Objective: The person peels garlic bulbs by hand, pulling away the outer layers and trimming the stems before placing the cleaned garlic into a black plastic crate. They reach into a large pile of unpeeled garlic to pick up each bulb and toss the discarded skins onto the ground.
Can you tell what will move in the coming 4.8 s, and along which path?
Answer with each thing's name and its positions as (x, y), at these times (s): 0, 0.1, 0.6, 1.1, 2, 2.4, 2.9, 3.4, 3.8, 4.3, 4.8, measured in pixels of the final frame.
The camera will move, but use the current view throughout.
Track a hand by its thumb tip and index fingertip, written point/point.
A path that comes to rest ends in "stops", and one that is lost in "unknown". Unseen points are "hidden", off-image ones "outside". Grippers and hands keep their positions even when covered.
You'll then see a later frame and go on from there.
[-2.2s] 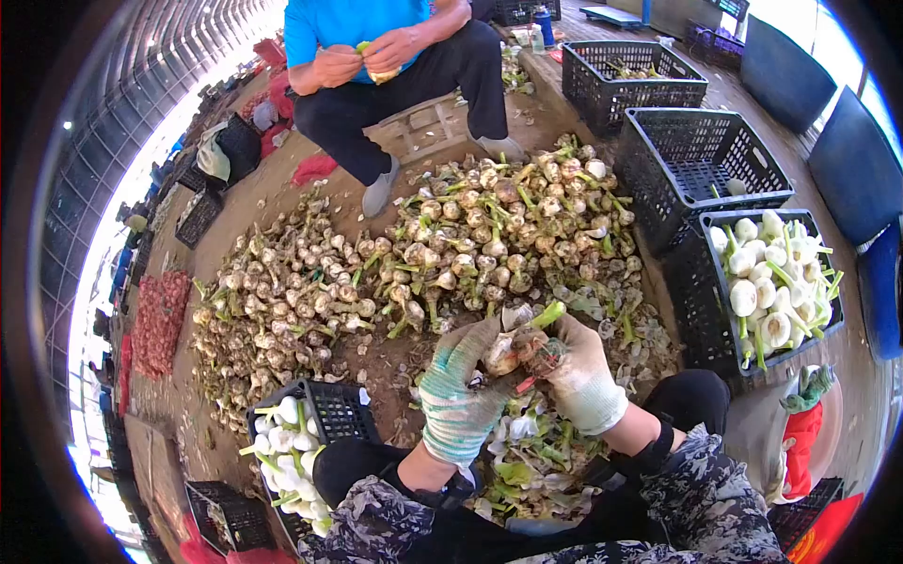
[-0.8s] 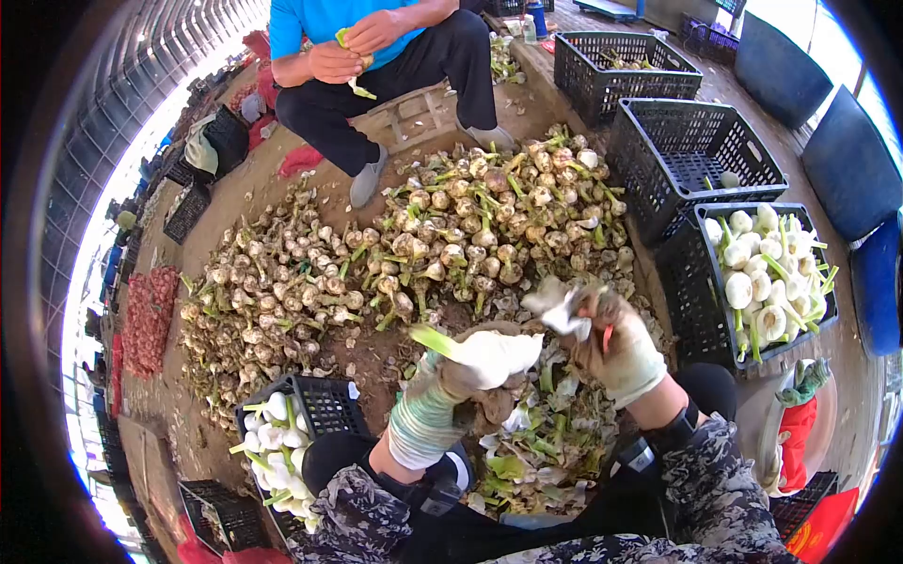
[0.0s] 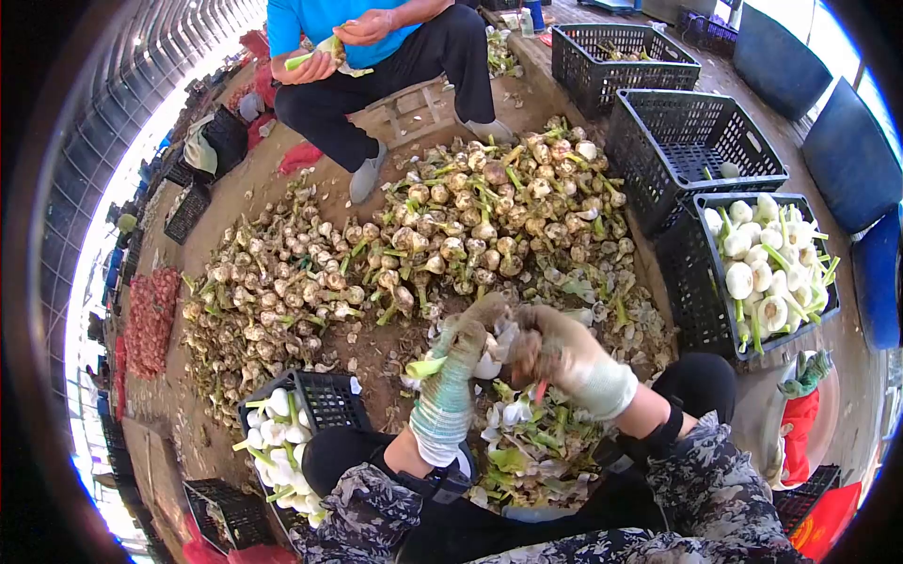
small red-handled knife: (540, 386) (531, 398) hidden hidden hidden hidden hidden hidden (585, 404) (546, 359) (571, 354)
garlic bulb with green stem: (483, 354) (484, 356) (436, 363) (416, 349) hidden hidden hidden hidden hidden hidden hidden
garlic bulb with green stem: hidden hidden hidden hidden hidden hidden hidden (484, 352) (510, 373) (508, 326) (499, 338)
left hand: (474, 328)/(493, 301) (476, 322)/(499, 306) (405, 323)/(432, 318) (407, 319)/(417, 277) (381, 333)/(408, 325) (422, 337)/(433, 327) (443, 344)/(446, 334) (460, 357)/(488, 348) (517, 390)/(525, 335) (540, 355)/(493, 303) (480, 327)/(506, 324)
right hand: (513, 351)/(511, 336) (503, 367)/(508, 336) (557, 373)/(542, 360) (508, 454)/(474, 451) (753, 222)/(758, 190) (610, 219)/(608, 198) (520, 281)/(524, 281) (556, 350)/(518, 318) (555, 389)/(556, 325) (534, 318)/(530, 303) (528, 353)/(526, 319)

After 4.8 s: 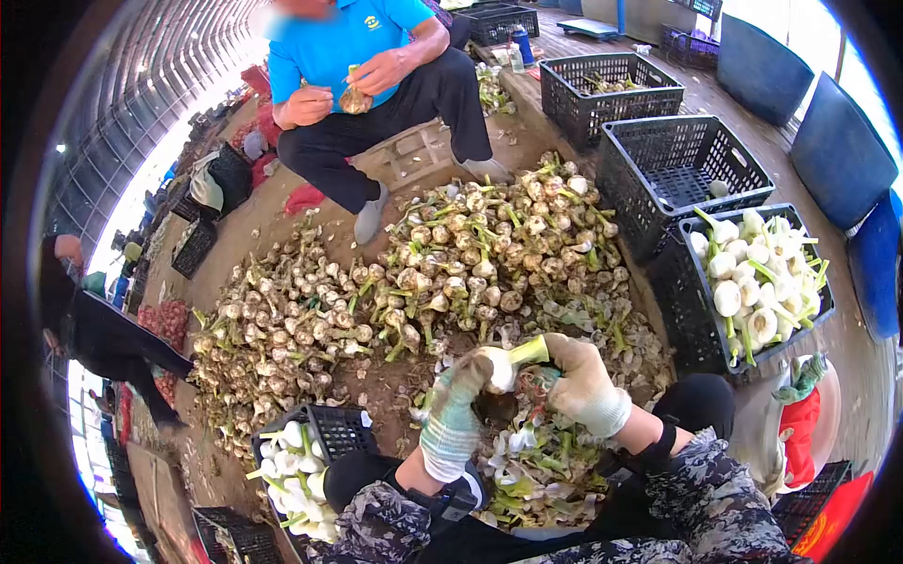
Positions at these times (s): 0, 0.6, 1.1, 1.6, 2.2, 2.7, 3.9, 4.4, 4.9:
small red-handled knife: (560, 380) (584, 373) (627, 328) (553, 405) (541, 383) hidden hidden hidden hidden
garlic bulb with green stem: (495, 369) (519, 377) (505, 381) (508, 387) (514, 378) (470, 384) (719, 268) hidden hidden
left hand: (477, 361)/(501, 357) (495, 374)/(505, 347) (525, 402)/(519, 355) (520, 416)/(514, 345) (523, 409)/(499, 338) (453, 367)/(465, 340) (455, 380)/(469, 351) (410, 358)/(430, 350) (447, 367)/(455, 360)
right hand: (521, 382)/(518, 352) (556, 345)/(545, 341) (592, 327)/(593, 313) (537, 364)/(523, 359) (539, 372)/(545, 362) (572, 386)/(548, 366) (719, 277)/(727, 237) (562, 283)/(561, 276) (525, 310)/(522, 307)

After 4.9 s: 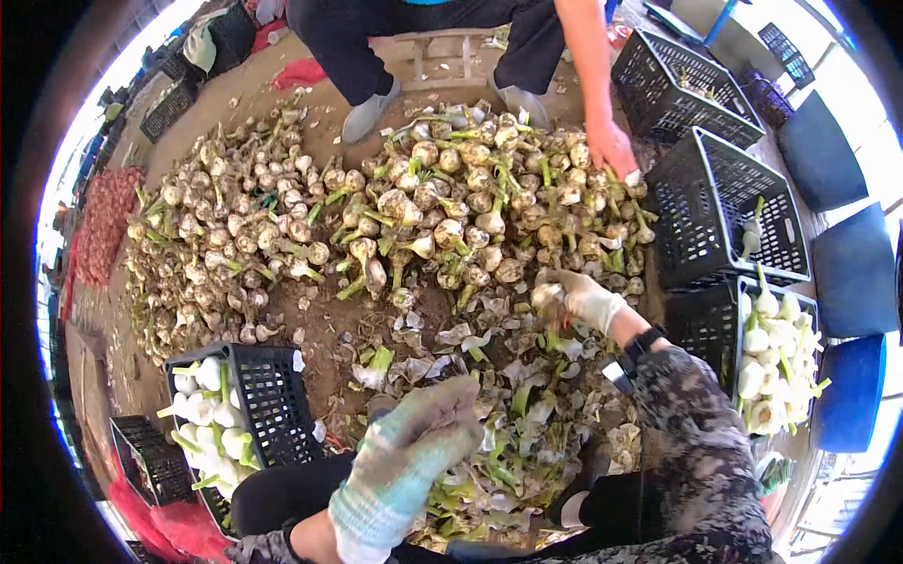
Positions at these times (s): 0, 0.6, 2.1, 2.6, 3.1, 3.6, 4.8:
small red-handled knife: hidden (624, 503) (594, 496) (611, 524) (612, 516) (614, 509) (564, 512)
garlic bulb with green stem: (547, 298) (504, 429) (555, 445) (556, 477) (538, 483) (539, 478) (506, 480)
left hand: (471, 432)/(470, 396) (485, 407)/(531, 421) (543, 434)/(539, 388) (568, 486)/(528, 396) (566, 527)/(554, 433) (541, 522)/(552, 429) (514, 444)/(523, 403)
right hand: (541, 304)/(534, 295) (633, 484)/(608, 422) (591, 477)/(585, 416) (617, 498)/(591, 464) (592, 443)/(581, 416) (613, 480)/(585, 464) (555, 481)/(551, 440)

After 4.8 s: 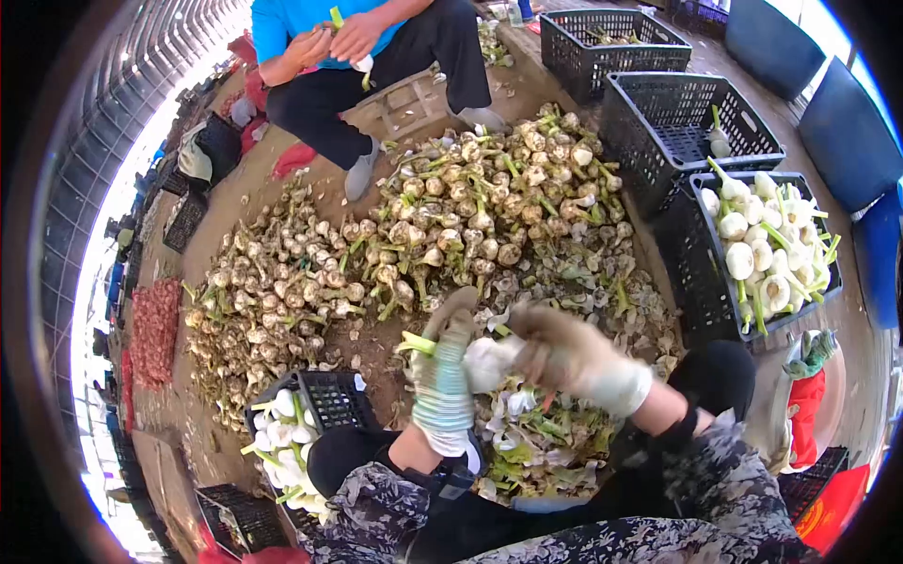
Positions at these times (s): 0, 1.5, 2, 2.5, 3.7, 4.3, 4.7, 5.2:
small red-handled knife: (549, 396) hidden hidden hidden (489, 272) (488, 301) (482, 305) (490, 312)
garlic bulb with green stem: (481, 364) (756, 222) hidden hidden hidden hidden hidden hidden
garlic bulb with green stem: hidden hidden hidden hidden (464, 249) (454, 287) (446, 288) (438, 288)
left hand: (460, 317)/(476, 302) (442, 354)/(460, 321) (459, 400)/(455, 337) (435, 302)/(445, 296) (474, 294)/(444, 234) (466, 315)/(439, 261) (459, 313)/(436, 268) (436, 299)/(428, 271)
right hand: (525, 362)/(518, 334) (767, 226)/(785, 187) (727, 183)/(722, 158) (557, 203)/(551, 182) (470, 247)/(466, 250) (459, 280)/(464, 269) (449, 285)/(458, 279) (463, 297)/(464, 283)

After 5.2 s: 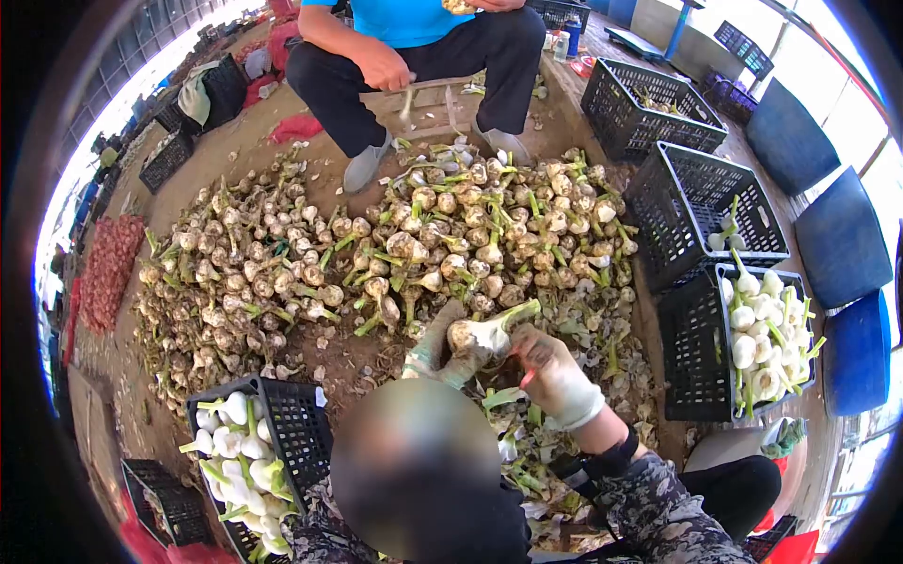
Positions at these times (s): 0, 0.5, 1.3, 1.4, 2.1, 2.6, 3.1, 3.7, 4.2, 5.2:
small red-handled knife: (529, 375) (503, 383) (554, 383) (537, 368) (487, 383) (480, 383) (474, 383) (507, 387) (461, 419) hidden
garlic bulb with green stem: (477, 338) (465, 344) (461, 374) (460, 351) (444, 362) (447, 371) (423, 378) (443, 373) (418, 380) (390, 362)
left hand: (480, 354)/(461, 312) (477, 361)/(448, 301) (449, 380)/(469, 340) (442, 354)/(461, 334) (451, 386)/(440, 326) (447, 392)/(434, 337) (416, 356)/(419, 321) (412, 346)/(430, 325) (415, 359)/(408, 323) (378, 331)/(403, 315)
right hand: (505, 355)/(501, 335) (489, 352)/(489, 331) (516, 356)/(504, 339) (505, 341)/(495, 330) (472, 351)/(457, 335) (498, 353)/(495, 330) (462, 352)/(461, 350) (491, 364)/(472, 368) (440, 380)/(442, 352) (474, 409)/(469, 396)

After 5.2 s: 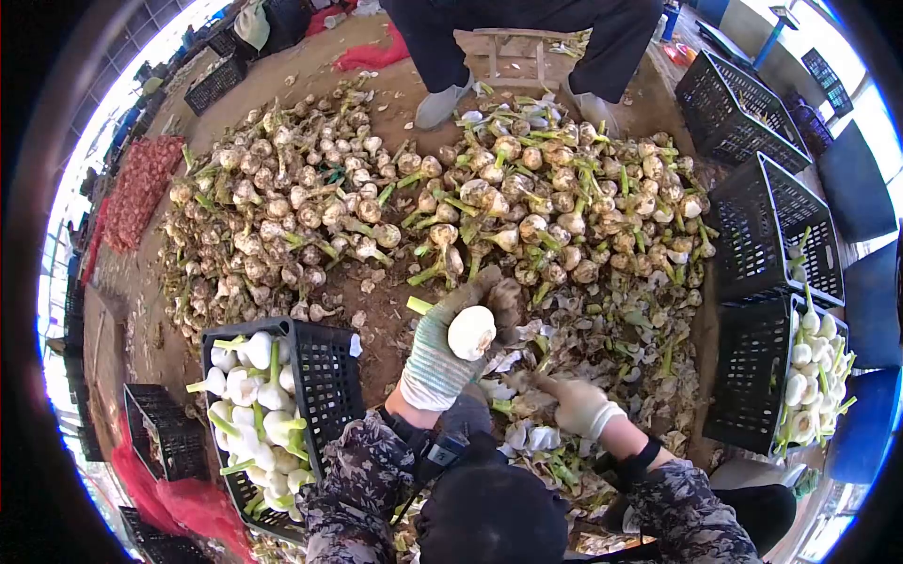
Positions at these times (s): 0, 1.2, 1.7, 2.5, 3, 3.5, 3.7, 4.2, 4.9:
small red-handled knife: hidden hidden hidden (612, 344) (606, 355) (568, 345) (566, 348) stops
garlic bulb with green stem: (471, 333) (633, 320) hidden hidden hidden hidden hidden hidden hidden
garlic bulb with dry stem: hidden hidden hidden (598, 308) (540, 312) (547, 320) (541, 318) (531, 318) (538, 322)
left hand: (464, 293)/(494, 278) (498, 322)/(505, 296) (490, 333)/(505, 322) (548, 319)/(555, 314) (539, 314)/(549, 295) (553, 338)/(550, 293) (547, 342)/(546, 295) (540, 330)/(531, 297) (546, 341)/(540, 299)
right hand: (540, 394)/(535, 378) (637, 320)/(633, 302) (800, 313)/(824, 289) (602, 310)/(599, 294) (600, 325)/(597, 312) (564, 315)/(557, 313) (563, 312)/(556, 310) (553, 331)/(556, 318) (560, 318)/(554, 312)

